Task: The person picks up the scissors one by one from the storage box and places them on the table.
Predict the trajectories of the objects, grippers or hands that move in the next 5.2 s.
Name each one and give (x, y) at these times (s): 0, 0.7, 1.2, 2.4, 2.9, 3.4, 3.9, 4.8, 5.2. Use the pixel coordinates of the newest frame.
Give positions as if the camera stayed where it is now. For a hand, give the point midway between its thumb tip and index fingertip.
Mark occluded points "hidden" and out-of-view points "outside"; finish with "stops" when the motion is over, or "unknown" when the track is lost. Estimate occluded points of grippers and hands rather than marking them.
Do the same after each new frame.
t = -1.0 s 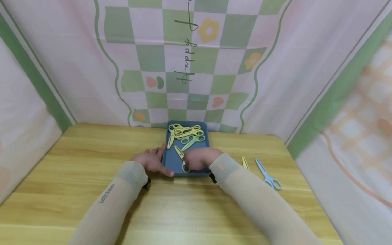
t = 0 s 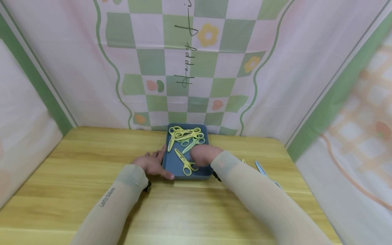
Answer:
yellow craft scissors: (185, 162) (185, 162) (184, 163) (185, 163) (186, 163) (187, 162) (194, 159) (212, 154) (219, 157)
right hand: (205, 163) (202, 162) (201, 163) (203, 161) (204, 160) (206, 160) (214, 159) (230, 159) (237, 161)

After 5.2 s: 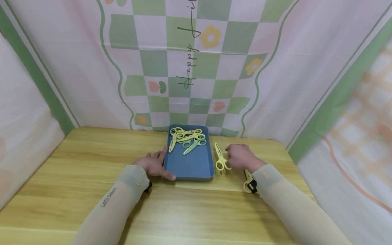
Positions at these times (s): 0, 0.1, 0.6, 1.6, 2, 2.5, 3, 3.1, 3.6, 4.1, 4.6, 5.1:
yellow craft scissors: (220, 158) (222, 159) (228, 167) (228, 171) (229, 172) (228, 172) (227, 173) (227, 173) (229, 175) (229, 177) (231, 182) (231, 182)
right hand: (238, 163) (240, 163) (242, 166) (242, 168) (243, 171) (240, 174) (240, 177) (240, 178) (242, 180) (242, 179) (237, 170) (229, 162)

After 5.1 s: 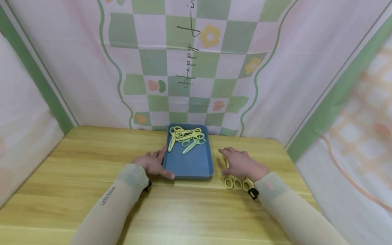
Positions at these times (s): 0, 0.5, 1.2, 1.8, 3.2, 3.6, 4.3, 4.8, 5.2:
right hand: (228, 161) (218, 161) (212, 160) stops

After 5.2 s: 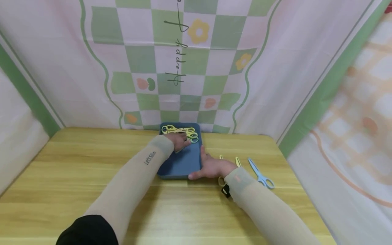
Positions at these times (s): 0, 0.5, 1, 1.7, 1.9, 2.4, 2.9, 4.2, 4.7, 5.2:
yellow craft scissors: (188, 133) (189, 138) (190, 144) (191, 155) (192, 156) (191, 157) (189, 159) (186, 159) (182, 160) (179, 158)
left hand: (197, 139) (199, 141) (199, 148) (200, 155) (201, 154) (200, 153) (201, 156) (192, 155) (188, 153) (185, 152)

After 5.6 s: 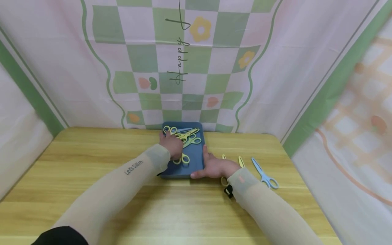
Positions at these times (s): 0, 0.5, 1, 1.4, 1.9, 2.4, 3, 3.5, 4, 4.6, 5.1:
yellow craft scissors: (181, 154) (180, 155) (183, 166) (191, 196) (201, 214) (209, 207) (211, 204) (213, 196) (212, 191) stops
left hand: (184, 154) (182, 156) (183, 174) (187, 204) (199, 221) (207, 215) (214, 228) (216, 217) (216, 211) (218, 215) (209, 153)

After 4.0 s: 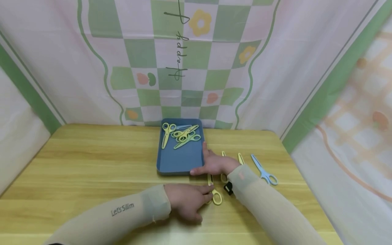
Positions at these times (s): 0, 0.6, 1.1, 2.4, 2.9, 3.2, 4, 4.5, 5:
yellow craft scissors: (186, 132) (186, 132) (186, 132) (188, 134) (187, 137) (187, 139) (188, 147) stops
left hand: (216, 209) (218, 212) (209, 151) (196, 146) (196, 150) (196, 153) (191, 151) (186, 147) (187, 146)

